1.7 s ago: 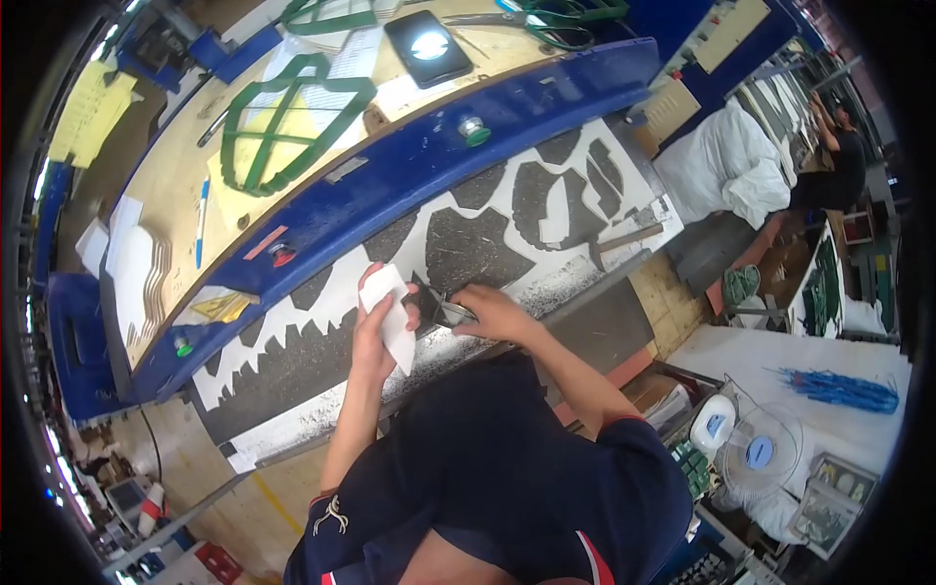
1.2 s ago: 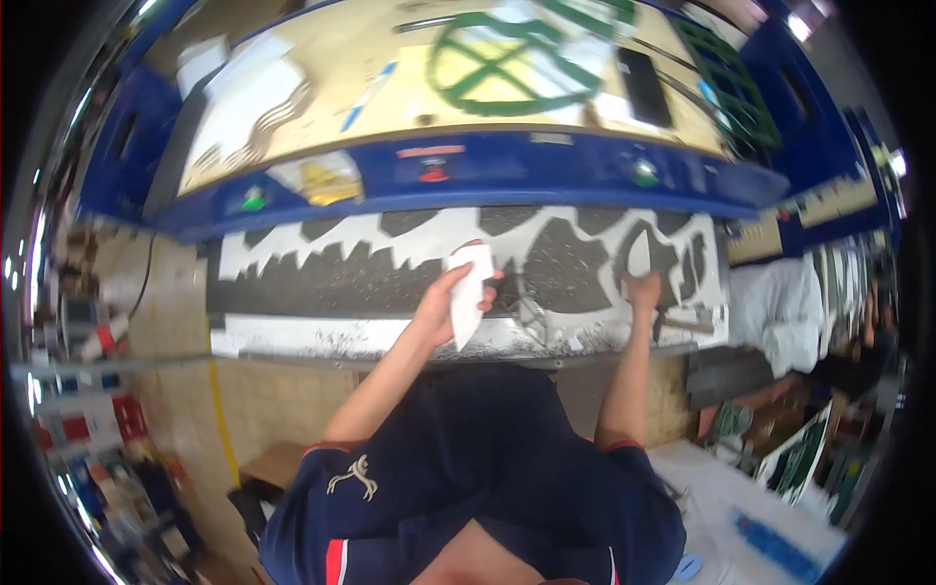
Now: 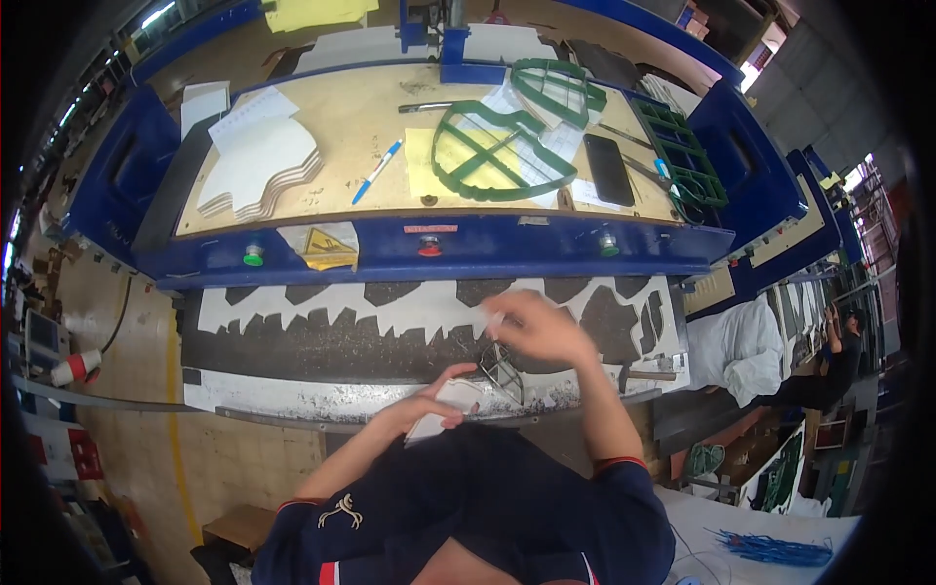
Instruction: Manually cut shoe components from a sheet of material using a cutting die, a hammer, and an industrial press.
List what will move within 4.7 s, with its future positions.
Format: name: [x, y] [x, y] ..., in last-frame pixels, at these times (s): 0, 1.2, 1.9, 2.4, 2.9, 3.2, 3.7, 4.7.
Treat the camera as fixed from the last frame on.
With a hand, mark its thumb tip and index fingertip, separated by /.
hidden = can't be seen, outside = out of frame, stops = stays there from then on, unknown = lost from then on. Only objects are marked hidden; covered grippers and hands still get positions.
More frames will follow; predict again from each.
stack of small white cut pieces: [445, 408] [619, 181] stops
small metal cutting die: [502, 374] [502, 374] [493, 364] [656, 157] [641, 176] stops
wooden-handled hammer: [645, 376] [645, 376] [645, 376] [645, 376] [645, 376] [640, 377] [538, 290] [446, 204]
white material sheet with cutouts: [431, 309] [431, 309] [431, 309] [431, 309] [431, 309] [431, 309] [401, 319] [470, 314]
left hand: [458, 418]/[475, 372] [459, 372]/[472, 360] [417, 375]/[425, 368] [403, 346]/[404, 338] [378, 360]/[381, 354] [372, 340]/[367, 327] [404, 312]/[389, 299] [397, 304]/[383, 301]
right hand: [492, 325]/[487, 308] [631, 183]/[639, 177] [494, 393]/[509, 363] [646, 168]/[664, 161] [657, 327]/[659, 322] [629, 385]/[630, 372] [538, 307]/[544, 294] [548, 307]/[562, 292]

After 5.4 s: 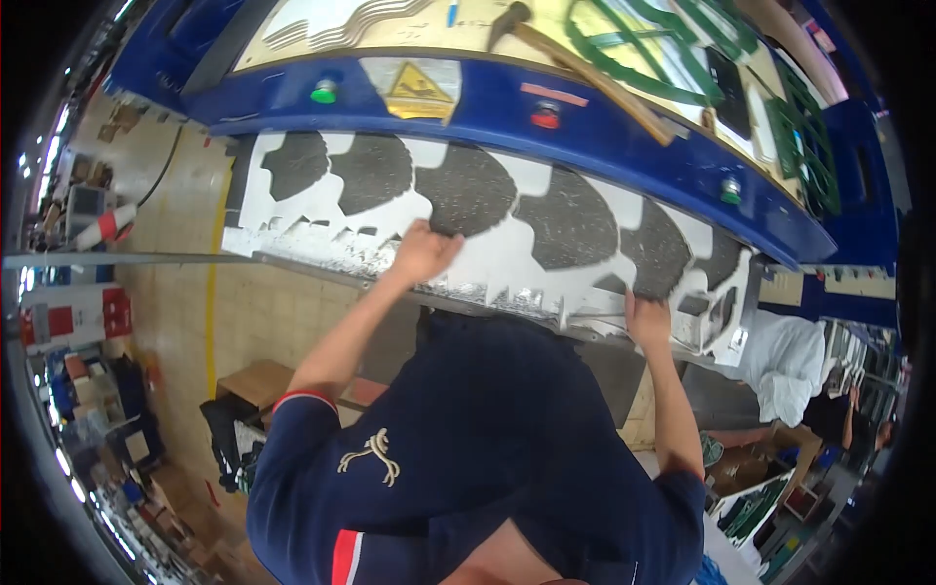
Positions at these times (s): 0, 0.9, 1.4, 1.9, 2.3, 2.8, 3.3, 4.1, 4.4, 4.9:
white material sheet with cutouts: [494, 252] [503, 255] [496, 248] [503, 240] [517, 257] [507, 262] [501, 253] [427, 233] [431, 230] [469, 212]
left hand: [460, 241]/[444, 254] [435, 288]/[421, 301] [393, 229]/[379, 230] [397, 208]/[392, 208] [414, 199]/[411, 206] [407, 229]/[403, 240] [381, 240]/[366, 248] [253, 226]/[237, 230] [250, 202]/[244, 219] [178, 152]/[180, 154]
right hand: [629, 293]/[638, 309] [618, 342]/[625, 364] [705, 303]/[704, 309] [699, 325]/[703, 342] [687, 292]/[688, 297] [682, 303]/[683, 313] [694, 332]/[693, 339] [496, 307]/[507, 274] [523, 288]/[539, 282] [516, 284]/[535, 277]

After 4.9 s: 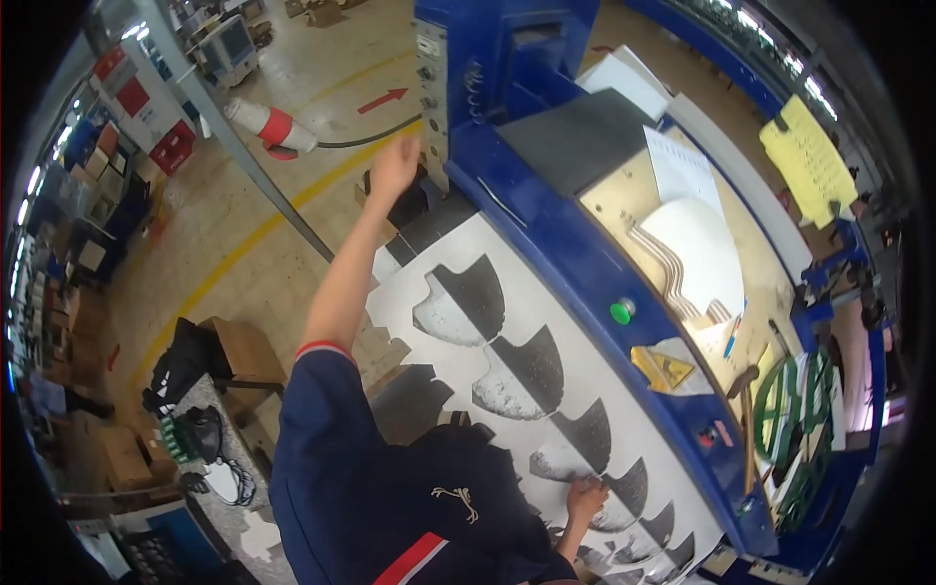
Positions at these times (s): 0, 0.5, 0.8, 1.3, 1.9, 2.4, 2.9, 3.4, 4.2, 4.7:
white material sheet with cutouts: [566, 395] [579, 395] [565, 408] [587, 421] [592, 461] [616, 472] [630, 483] [638, 497] [631, 500] [617, 489]
large green cutting die: [777, 414] [777, 414] [777, 414] [774, 412] [800, 425] outside [681, 517] [675, 508] stops
left hand: [418, 141]/[411, 141] [428, 76]/[421, 71] [406, 78]/[405, 62] [522, 477]/[526, 468] [555, 497]/[540, 487] [551, 493]/[541, 485] [531, 482]/[529, 474] [635, 514]/[666, 478] [641, 516]/[668, 483] [646, 518]/[669, 486]
right hand: [577, 480]/[590, 482] [578, 478]/[589, 477] [573, 478]/[582, 472] [782, 429]/[780, 432] [814, 435]/[805, 426] outside [679, 511]/[687, 509] [674, 538]/[696, 519] [672, 533]/[692, 516] [674, 531]/[693, 514]

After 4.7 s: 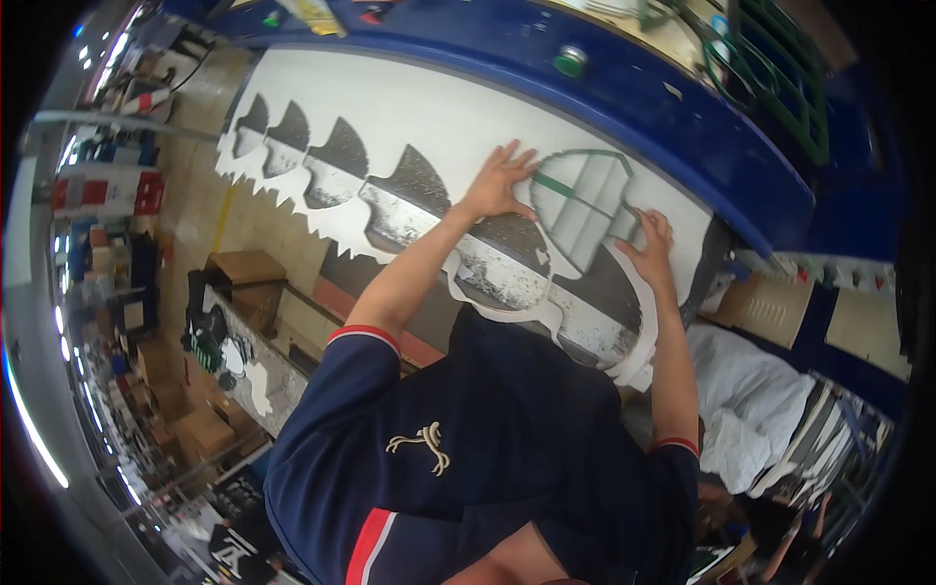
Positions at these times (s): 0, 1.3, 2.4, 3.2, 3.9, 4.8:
white material sheet with cutouts: [446, 183] [427, 140] [480, 182] [482, 179] [476, 176] [449, 163]
large green cutting die: [584, 206] [614, 204] [602, 197] [629, 215] [638, 222] [568, 187]
left hand: [532, 219]/[537, 163] [389, 115]/[369, 107] [552, 212]/[562, 155] [581, 222]/[594, 164] [592, 230]/[605, 171] [517, 194]/[531, 143]
right hand: [618, 245]/[633, 210] [641, 252]/[653, 211] [641, 235]/[661, 206] [660, 252]/[679, 233] [667, 259]/[683, 245] [609, 227]/[622, 215]

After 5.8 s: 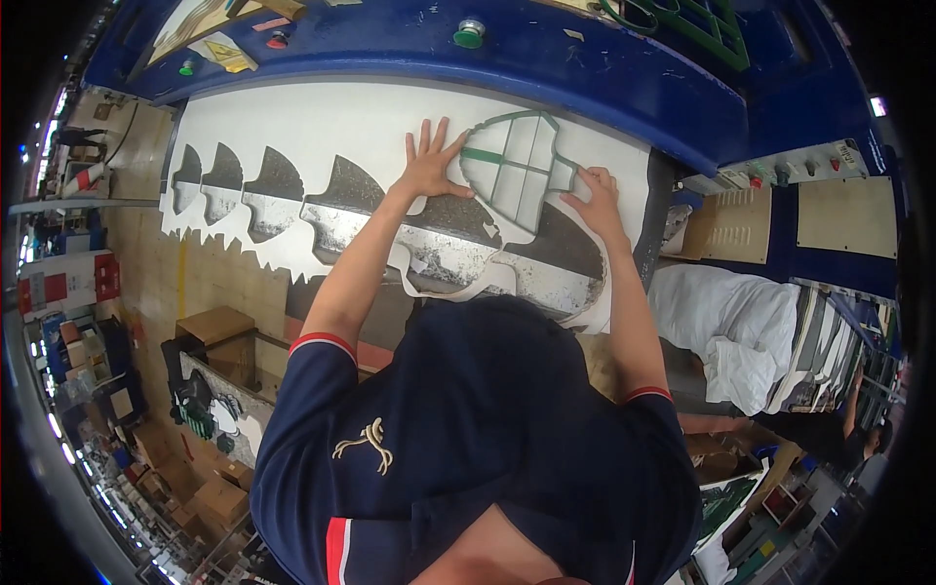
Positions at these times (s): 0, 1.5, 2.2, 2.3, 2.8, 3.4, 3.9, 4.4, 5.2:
right hand: [564, 197]/[577, 167] [565, 200]/[577, 175] [559, 199]/[572, 175] [558, 200]/[570, 175] [576, 204]/[587, 173] [604, 222]/[615, 192] [576, 200]/[586, 172] [568, 202]/[579, 177] [566, 202]/[575, 173]

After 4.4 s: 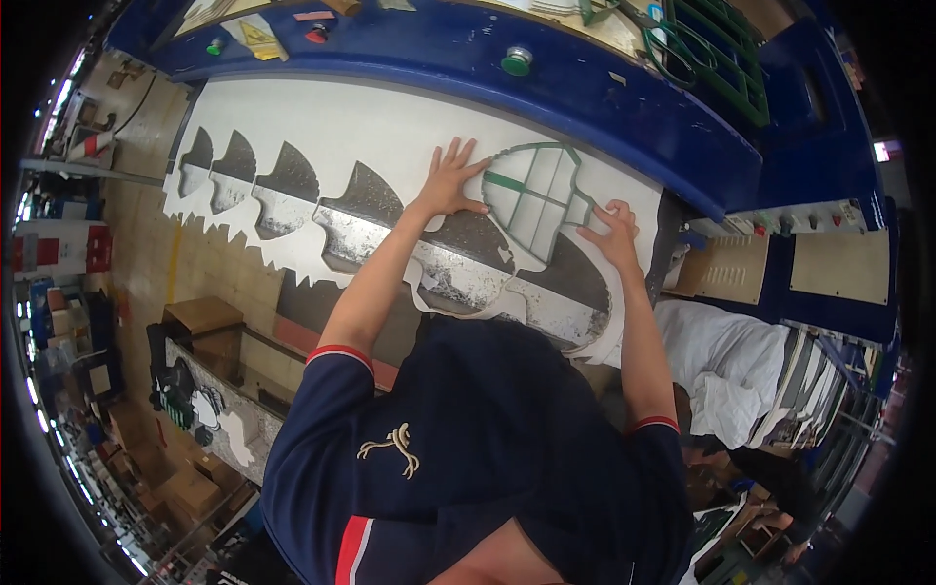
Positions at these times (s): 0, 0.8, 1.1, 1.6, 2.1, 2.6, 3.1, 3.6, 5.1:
large green cutting die: [535, 197] [533, 198] [532, 196] [527, 195] [530, 195] [530, 196] [529, 195] [517, 190] [534, 199]
right hand: [579, 233]/[591, 209] [576, 233]/[588, 205] [576, 232]/[588, 206] [572, 231]/[584, 204] [572, 233]/[584, 205] [572, 233]/[585, 204] [615, 258]/[641, 245] [620, 258]/[636, 259] [575, 237]/[592, 217]

